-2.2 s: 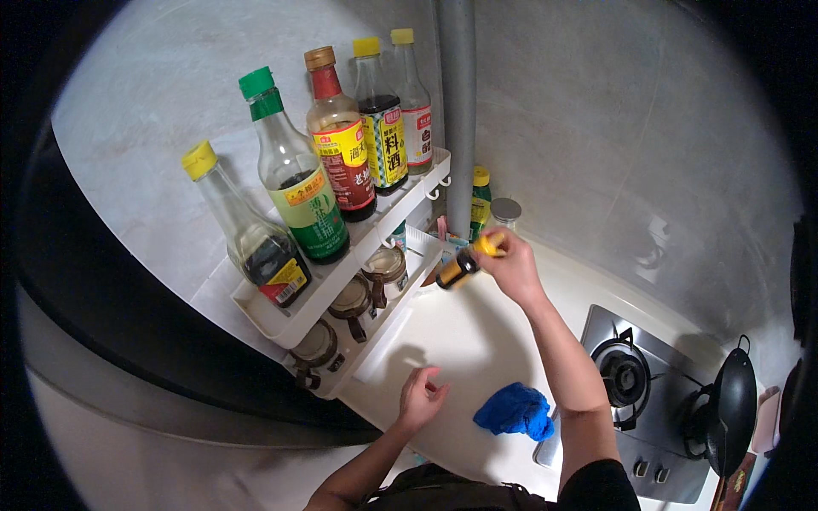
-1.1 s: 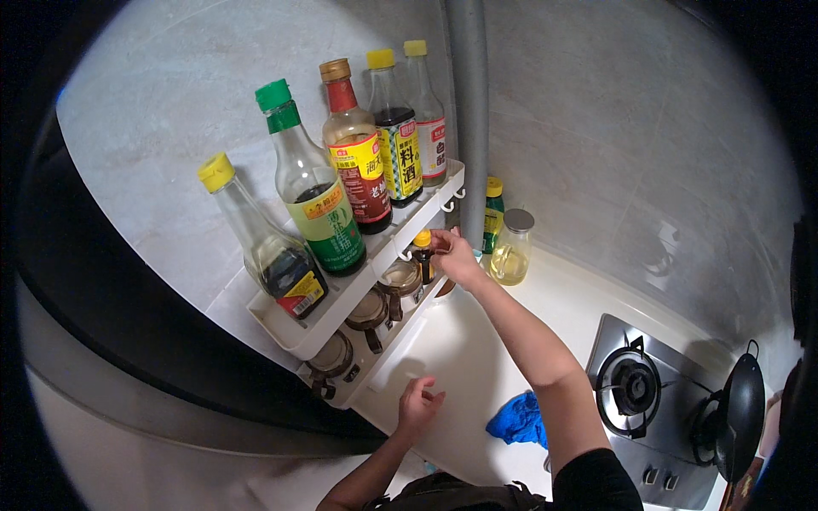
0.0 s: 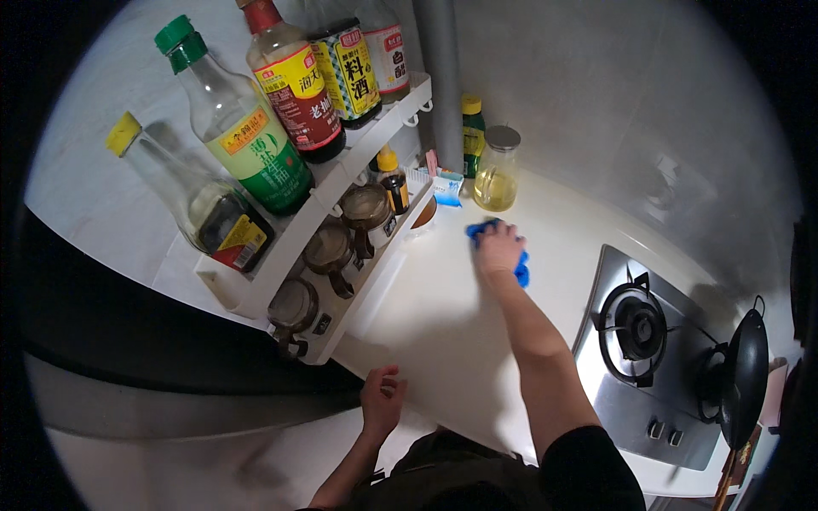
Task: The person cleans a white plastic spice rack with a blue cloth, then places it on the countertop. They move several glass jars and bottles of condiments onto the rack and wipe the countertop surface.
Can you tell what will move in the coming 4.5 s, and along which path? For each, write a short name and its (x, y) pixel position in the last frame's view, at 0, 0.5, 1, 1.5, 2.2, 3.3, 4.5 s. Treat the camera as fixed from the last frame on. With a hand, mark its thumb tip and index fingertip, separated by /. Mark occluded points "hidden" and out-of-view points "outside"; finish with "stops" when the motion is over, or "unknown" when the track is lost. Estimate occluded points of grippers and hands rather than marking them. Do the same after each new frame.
blue cloth: (498, 249) (446, 370) (448, 313) (407, 306) (526, 252) (495, 304) (443, 244)
long white box: (376, 289) (377, 291) (404, 342) (428, 391) (370, 307) hidden hidden
white bowl of orange liquid: (422, 217) (422, 217) (422, 217) (422, 217) (422, 217) (419, 215) (417, 290)
left hand: (403, 384)/(397, 370) (367, 327)/(354, 310) (379, 390)/(376, 383) (369, 421)/(374, 411) (362, 347)/(362, 345) (404, 220)/(406, 214) (400, 321)/(407, 314)
right hand: (484, 236)/(490, 232) (447, 381)/(442, 364) (452, 336)/(444, 318) (363, 312)/(358, 301) (524, 272)/(524, 256) (496, 323)/(495, 306) (403, 237)/(401, 229)

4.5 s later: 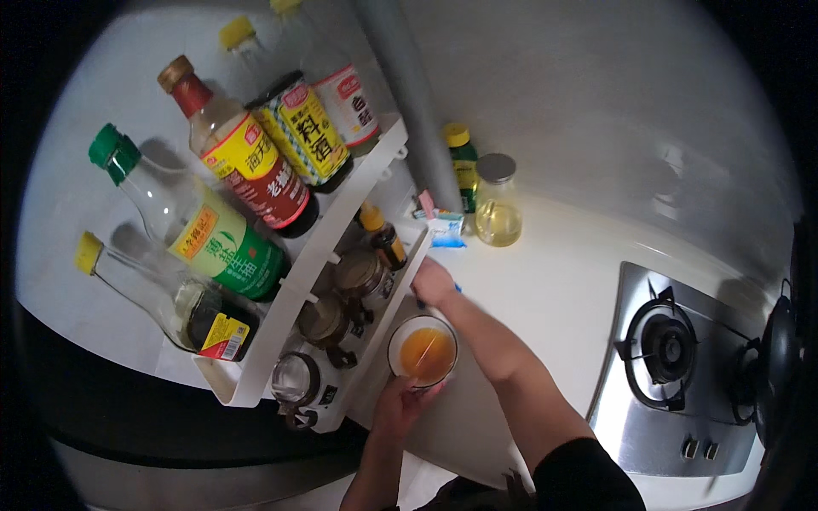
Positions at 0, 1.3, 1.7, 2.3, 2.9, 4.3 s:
blue cloth: (454, 287) (511, 351) (511, 350) (510, 351) (511, 352) (470, 264)
white bowl of orange liquid: (423, 351) (411, 274) stops
blue and white bag with pink clip: (444, 229) (444, 229) (444, 229) (432, 215) (437, 232) (455, 380)
left hand: (413, 376)/(422, 366) (394, 280)/(400, 275) (468, 306)/(464, 295) (460, 206)/(417, 194) (464, 230)/(453, 217) (452, 398)/(449, 396)
right hand: (413, 281)/(410, 273) (525, 368)/(519, 351) (522, 368)/(519, 351) (523, 369)/(519, 352) (524, 369)/(519, 351) (474, 277)/(473, 270)

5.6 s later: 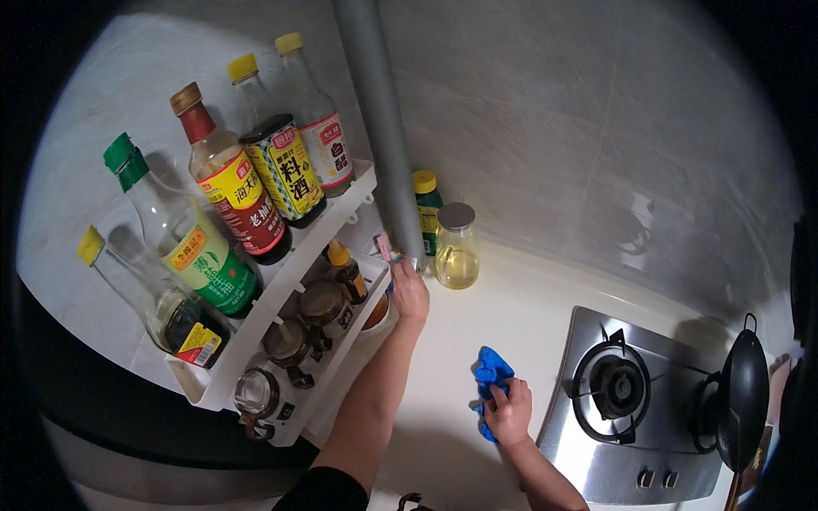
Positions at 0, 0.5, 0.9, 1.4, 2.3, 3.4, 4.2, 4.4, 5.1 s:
blue cloth: (492, 381) (494, 380) (478, 349) (441, 302) (512, 272) (413, 460) (380, 451) (412, 464) (408, 462)
glass oil jar with metal lid: (456, 248) (460, 247) (453, 243) (456, 219) (452, 241) (453, 251) stops
left hand: (419, 275)/(409, 260) (456, 261)/(450, 264) (433, 251)/(434, 250) (427, 224)/(430, 229) (431, 250)/(424, 244) (423, 329)/(414, 318) outside outside (339, 412)/(332, 429)
right hand: (493, 403)/(493, 388) (493, 403)/(494, 388) (483, 349)/(485, 334) (440, 309)/(436, 309) (515, 287)/(513, 277) (408, 476)/(406, 458) (401, 463)/(385, 458) (434, 473)/(419, 468) (408, 481)/(399, 474)

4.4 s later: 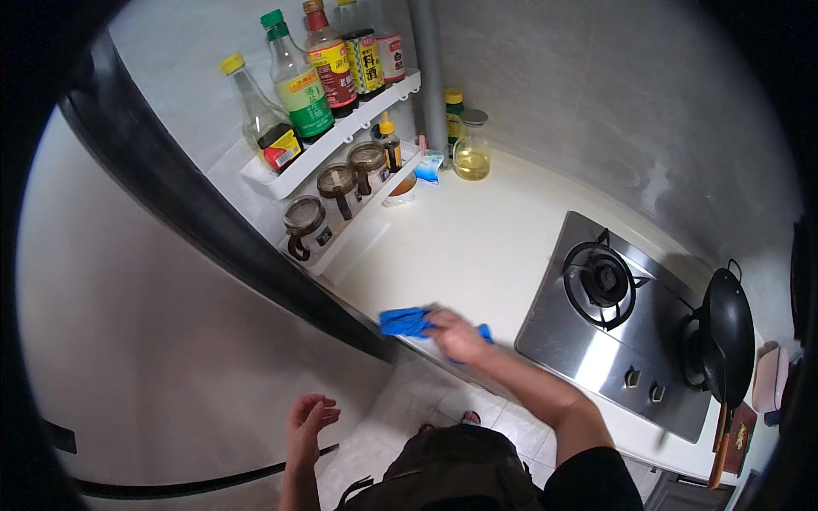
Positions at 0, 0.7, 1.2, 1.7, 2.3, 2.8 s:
blue cloth: (419, 324) (417, 313) (482, 243) (478, 250) (475, 248) (432, 305)
left hand: (321, 404)/(323, 398) (358, 280)/(347, 303) (354, 289)/(345, 310) (357, 287)/(349, 309) stops
right hand: (437, 337)/(425, 329) (415, 335)/(408, 325) (476, 228)/(471, 215) (460, 230)/(473, 226) (464, 220)/(471, 213) (426, 303)/(421, 291)

